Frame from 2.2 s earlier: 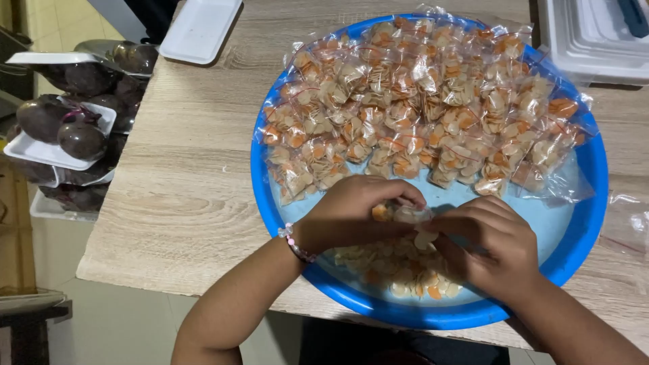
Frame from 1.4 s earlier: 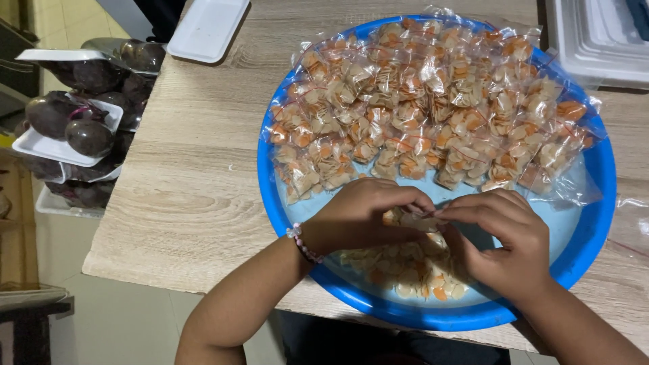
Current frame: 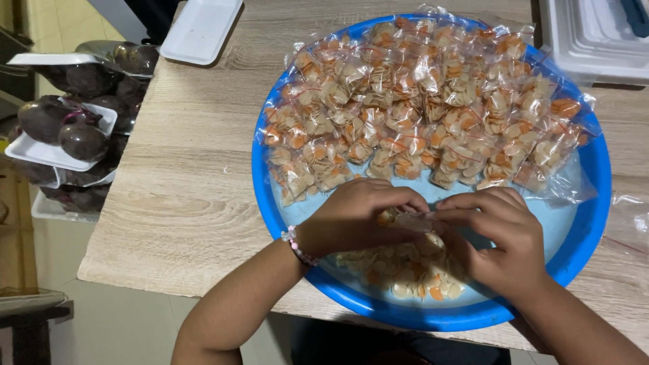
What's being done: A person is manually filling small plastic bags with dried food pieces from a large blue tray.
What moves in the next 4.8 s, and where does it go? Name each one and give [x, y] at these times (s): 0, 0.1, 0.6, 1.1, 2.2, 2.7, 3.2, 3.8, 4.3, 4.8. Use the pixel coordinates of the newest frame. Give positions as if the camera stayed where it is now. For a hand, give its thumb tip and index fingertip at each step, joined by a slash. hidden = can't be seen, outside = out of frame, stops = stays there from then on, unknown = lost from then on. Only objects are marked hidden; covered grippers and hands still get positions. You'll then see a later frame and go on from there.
left hand: [421, 235]/[427, 218] [421, 235]/[428, 215] [419, 226]/[422, 201] [418, 225]/[421, 204] [422, 234]/[424, 213] [419, 230]/[424, 212] [421, 231]/[426, 211] [419, 231]/[423, 212] [422, 231]/[427, 212] [419, 226]/[424, 201]
right hand: [433, 228]/[437, 221] [433, 228]/[432, 219] [464, 225]/[432, 206] [427, 244]/[426, 239] [446, 217]/[445, 205] [443, 218]/[440, 207] [441, 219]/[440, 209] [443, 215]/[447, 204] [445, 228]/[438, 215] [470, 211]/[451, 204]

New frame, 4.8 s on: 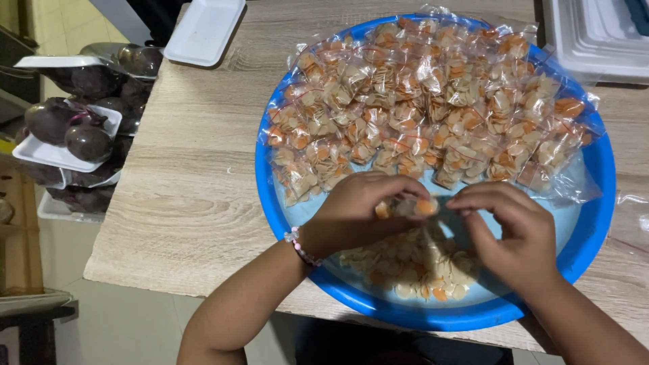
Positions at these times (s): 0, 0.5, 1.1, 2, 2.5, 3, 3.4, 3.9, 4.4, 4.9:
small clear zip bag of dried chips: [409, 208] [384, 168] [395, 181] [407, 226] [409, 223] [402, 197] stops
left hand: [421, 226]/[427, 201] [400, 179]/[394, 153] [411, 196]/[411, 173] [424, 245]/[430, 226] [427, 243]/[435, 220] [419, 212]/[422, 190] stops
right hand: [473, 211]/[454, 204] [439, 235]/[414, 218] [428, 246]/[417, 250] [441, 248]/[430, 241] [438, 242]/[439, 230] [435, 220]/[427, 194] [426, 239]/[411, 213] [424, 252]/[399, 242] [432, 255]/[418, 260] [443, 217]/[442, 205]

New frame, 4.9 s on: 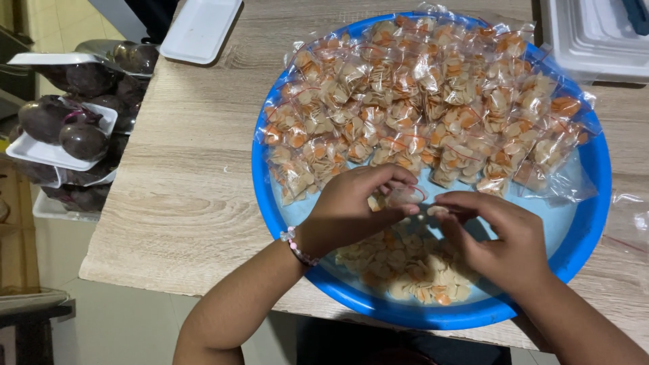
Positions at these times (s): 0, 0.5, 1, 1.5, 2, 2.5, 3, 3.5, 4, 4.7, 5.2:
small clear zip bag of dried chips: [400, 197] [406, 218] [397, 192] [398, 194] [399, 202] [405, 218] [403, 216] [395, 186] [398, 195] [410, 229] [408, 229]
left hand: [416, 212]/[414, 186] [421, 233]/[425, 218] [416, 205]/[415, 180] [417, 209]/[415, 183] [417, 218]/[416, 191] [421, 229]/[423, 218] [420, 229]/[424, 214] [413, 204]/[413, 175] [412, 209]/[415, 185] [421, 252]/[434, 225] [420, 253]/[428, 228]
right hand: [439, 216]/[438, 204] [430, 229]/[430, 213] [418, 254]/[395, 237] [419, 253]/[413, 247] [440, 227]/[436, 216] [430, 230]/[426, 216] [441, 228]/[425, 213] [432, 244]/[417, 228] [420, 260]/[408, 252] [456, 233]/[443, 232] [441, 235]/[430, 233]

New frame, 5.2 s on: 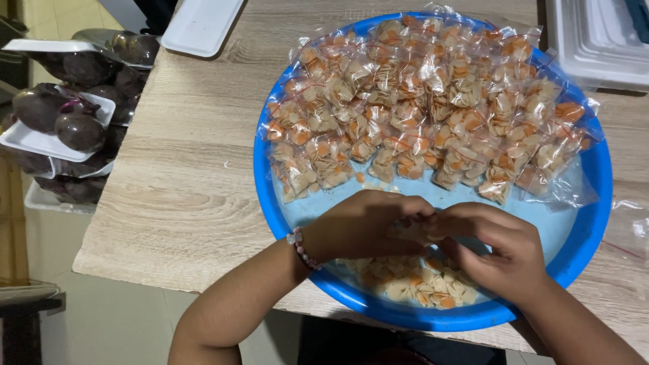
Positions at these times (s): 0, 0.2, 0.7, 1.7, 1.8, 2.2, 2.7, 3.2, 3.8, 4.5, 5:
small clear zip bag of dried chips: [412, 229] [412, 229] [403, 212] [408, 233] [407, 233] [407, 233] [409, 227] [366, 157] [391, 139] [408, 77] [417, 81]
left hand: [424, 254]/[432, 229] [424, 253]/[432, 228] [427, 230]/[429, 211] [421, 257]/[416, 237] [416, 259]/[416, 238] [418, 258]/[420, 238] [416, 246]/[412, 231] [384, 165]/[371, 151] [406, 135]/[406, 131] [428, 82]/[423, 83] [439, 83]/[428, 66]
right hand: [445, 237]/[434, 234] [442, 236]/[434, 231] [428, 238]/[420, 217] [421, 262]/[411, 233] [418, 263]/[406, 236] [420, 252]/[416, 240] [423, 248]/[436, 251] [413, 254]/[431, 259] [418, 258]/[432, 262] [425, 256]/[433, 266] [624, 155]/[637, 172]

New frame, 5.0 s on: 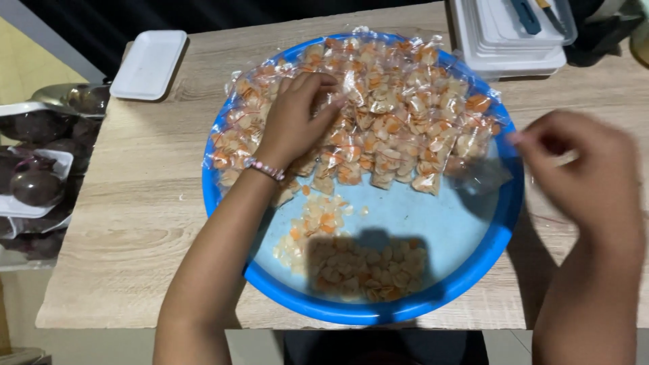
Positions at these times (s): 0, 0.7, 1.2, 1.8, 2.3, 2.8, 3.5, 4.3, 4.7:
empty small clear zip bag: [542, 199] [559, 170] [415, 175] [363, 196] [378, 200] [372, 189] [370, 214] [354, 233] [361, 232]
left hand: [345, 99]/[338, 85] [338, 154]/[339, 147] [367, 210]/[364, 161] [354, 190]/[353, 180] [362, 195]/[365, 204] [359, 187]/[356, 192] [381, 227]/[364, 212] [373, 241]/[389, 203] [380, 245]/[390, 211]
right hand: [511, 137]/[524, 150] [569, 180]/[567, 182] [440, 169]/[439, 151] [382, 215]/[378, 204] [367, 215]/[365, 221] [383, 199]/[375, 222] [377, 212]/[392, 240] [378, 228]/[387, 242] [381, 220]/[395, 246]

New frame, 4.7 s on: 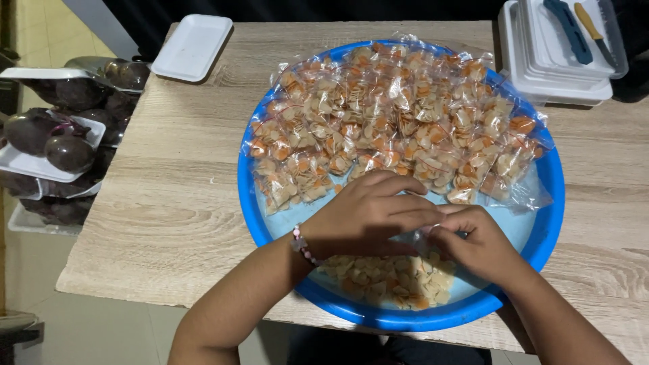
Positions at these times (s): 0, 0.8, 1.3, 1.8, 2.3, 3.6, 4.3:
empty small clear zip bag: [413, 237] [360, 148] [355, 143] stops
pile of loose dried chips: [389, 279] [389, 279] [389, 279] [367, 265] [363, 264] [389, 278] [385, 268]
left hand: [425, 253]/[438, 221] [384, 166]/[376, 127] [380, 159]/[373, 126] [379, 162]/[370, 123] [376, 161]/[369, 126] [378, 159]/[373, 128] [378, 165]/[372, 131]
right hand: [421, 229]/[432, 256] [414, 239]/[390, 220] [395, 263]/[370, 230] [345, 230]/[338, 197] [365, 241]/[350, 223] [355, 263]/[341, 224] [363, 289]/[352, 283]

